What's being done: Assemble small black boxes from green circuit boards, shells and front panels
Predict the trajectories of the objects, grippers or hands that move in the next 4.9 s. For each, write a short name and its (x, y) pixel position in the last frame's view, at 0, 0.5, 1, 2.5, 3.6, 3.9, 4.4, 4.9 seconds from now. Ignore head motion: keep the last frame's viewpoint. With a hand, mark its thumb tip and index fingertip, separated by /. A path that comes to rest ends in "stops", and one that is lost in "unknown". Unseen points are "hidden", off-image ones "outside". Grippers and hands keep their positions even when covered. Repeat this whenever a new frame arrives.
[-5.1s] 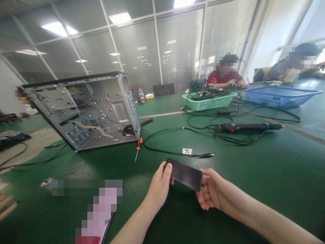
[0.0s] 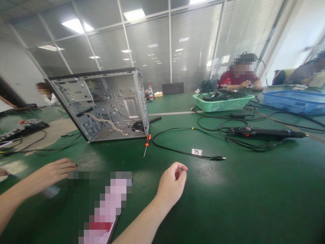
green circuit board: hidden hidden hidden hidden hidden (200, 170) (203, 177) (198, 172)
left hand: (183, 172)/(187, 172) (184, 172)/(187, 172) (193, 184)/(191, 160) (183, 158)/(186, 168) (187, 164)/(185, 155) (191, 181)/(190, 160) (182, 178)/(192, 167) (194, 185)/(187, 165)

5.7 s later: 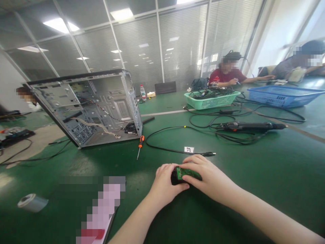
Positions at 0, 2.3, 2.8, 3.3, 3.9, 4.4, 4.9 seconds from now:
black box shell: (182, 178) (189, 169) (181, 169) (186, 173) (186, 169) stops
left hand: (187, 187)/(182, 168) (178, 164)/(179, 166) (164, 153)/(166, 172) (165, 157)/(172, 177) (169, 158)/(175, 161) (173, 160)/(172, 153) (171, 156)/(173, 155)

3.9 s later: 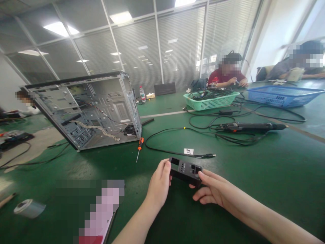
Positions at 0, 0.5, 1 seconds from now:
left hand: (169, 161)/(175, 163) (172, 163)/(171, 155) (170, 159)/(172, 158)

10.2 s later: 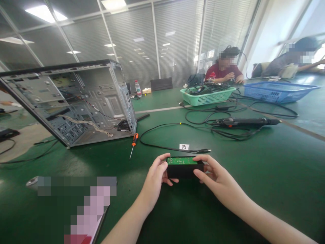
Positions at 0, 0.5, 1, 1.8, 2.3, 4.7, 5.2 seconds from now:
black box shell: (185, 169) (192, 182) (192, 184) (185, 170) (182, 173) (184, 168) (177, 168)
green circuit board: (182, 161) hidden hidden (183, 165) (183, 169) hidden hidden
left hand: (170, 162)/(170, 156) (175, 165)/(172, 180) (174, 162)/(167, 180) (181, 176)/(175, 161) (178, 181)/(174, 166) (177, 169)/(175, 165) (158, 153)/(165, 173)
right hand: (194, 170)/(193, 162) (195, 167)/(200, 178) (195, 167)/(202, 183) (197, 170)/(197, 166) (197, 173)/(190, 161) unknown

